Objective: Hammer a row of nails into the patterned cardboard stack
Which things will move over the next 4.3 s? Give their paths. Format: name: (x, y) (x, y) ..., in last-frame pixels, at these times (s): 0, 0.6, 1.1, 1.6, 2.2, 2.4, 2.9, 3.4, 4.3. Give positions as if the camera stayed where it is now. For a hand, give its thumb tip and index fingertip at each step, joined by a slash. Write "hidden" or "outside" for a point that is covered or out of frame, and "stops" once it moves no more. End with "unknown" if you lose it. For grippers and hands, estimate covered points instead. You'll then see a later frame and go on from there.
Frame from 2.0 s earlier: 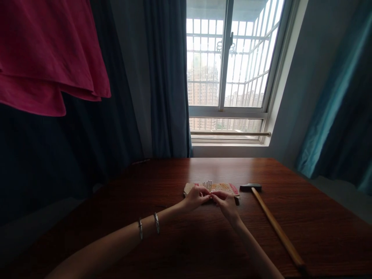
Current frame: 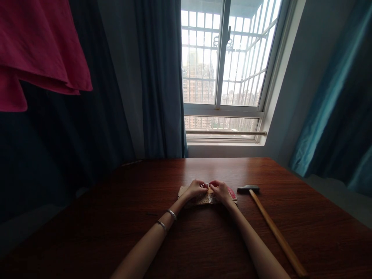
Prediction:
right hand: (211, 185)/(209, 185) (210, 185)/(208, 185) (211, 185)/(209, 185) (211, 185)/(208, 185) (211, 185)/(208, 184) (211, 185)/(208, 185) (211, 185)/(208, 185) (211, 185)/(208, 185) (254, 199)/(256, 195)

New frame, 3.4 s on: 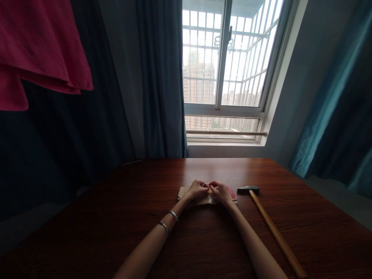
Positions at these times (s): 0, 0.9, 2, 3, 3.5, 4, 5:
wooden-handled hammer: (266, 217) (264, 213) (233, 194) (229, 195) (229, 197) (230, 193) (230, 196)
right hand: (211, 185)/(208, 186) (255, 199)/(256, 196) (222, 181)/(222, 185) (217, 182)/(217, 185) (217, 182)/(218, 186) (218, 180)/(218, 184) (217, 183)/(219, 189)

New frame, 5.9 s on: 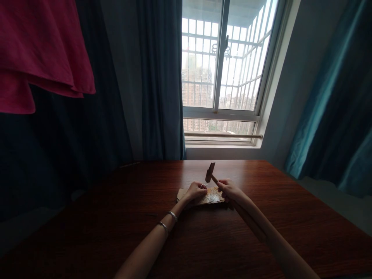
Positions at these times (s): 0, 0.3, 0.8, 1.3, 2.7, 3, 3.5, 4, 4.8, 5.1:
wooden-handled hammer: (228, 195) (228, 194) (227, 197) (228, 196) (262, 215) stops
small metal nail: hidden hidden hidden hidden hidden hidden (153, 217) (172, 214) (201, 209) (209, 197)
left hand: (207, 191)/(206, 192) (207, 191)/(206, 192) (207, 191)/(206, 192) (208, 191)/(206, 192) (189, 174)/(192, 177) (166, 189)/(167, 191) (148, 216)/(149, 216) (151, 214)/(151, 218) (204, 211)/(204, 214) (200, 202)/(199, 201)
right hand: (215, 182)/(215, 186) (216, 182)/(214, 186) (214, 184)/(214, 189) (218, 184)/(216, 188) (253, 203)/(255, 203) (252, 203)/(256, 204) (250, 203)/(249, 201) (241, 208)/(240, 211) (203, 210)/(200, 208) (210, 196)/(208, 194)

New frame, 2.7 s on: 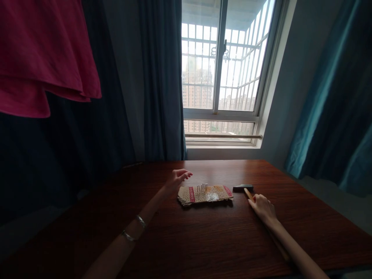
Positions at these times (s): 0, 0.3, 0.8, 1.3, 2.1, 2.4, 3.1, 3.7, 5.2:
small metal nail: hidden hidden (156, 214) (173, 211) (201, 206) (208, 194) (208, 186) stops
left hand: (189, 173)/(192, 175) (167, 187)/(168, 189) (150, 212)/(151, 212) (154, 211)/(153, 215) (203, 207)/(203, 210) (200, 199)/(199, 198) (204, 191)/(203, 189) (204, 189)/(204, 190) (206, 189)/(206, 190)
right hand: (251, 200)/(254, 201) (251, 201)/(254, 202) (248, 201)/(247, 199) (239, 205)/(237, 207) (202, 206)/(199, 205) (209, 193)/(207, 192) (210, 183)/(207, 183) stops

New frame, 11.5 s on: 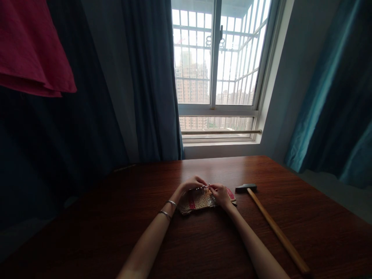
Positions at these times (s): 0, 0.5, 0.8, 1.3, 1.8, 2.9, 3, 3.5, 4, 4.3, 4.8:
wooden-handled hammer: (267, 215) (267, 215) (267, 215) (267, 215) (267, 215) (267, 215) (267, 215) (267, 215) (266, 213) (264, 205) (237, 198)
right hand: (210, 187)/(207, 187) (210, 188)/(207, 188) (210, 188)/(207, 188) (210, 189)/(207, 189) (211, 189)/(207, 190) (214, 188)/(212, 187) (220, 185)/(218, 183) (251, 196)/(250, 191) (256, 203)/(257, 203) (254, 193)/(253, 195) (224, 184)/(225, 191)

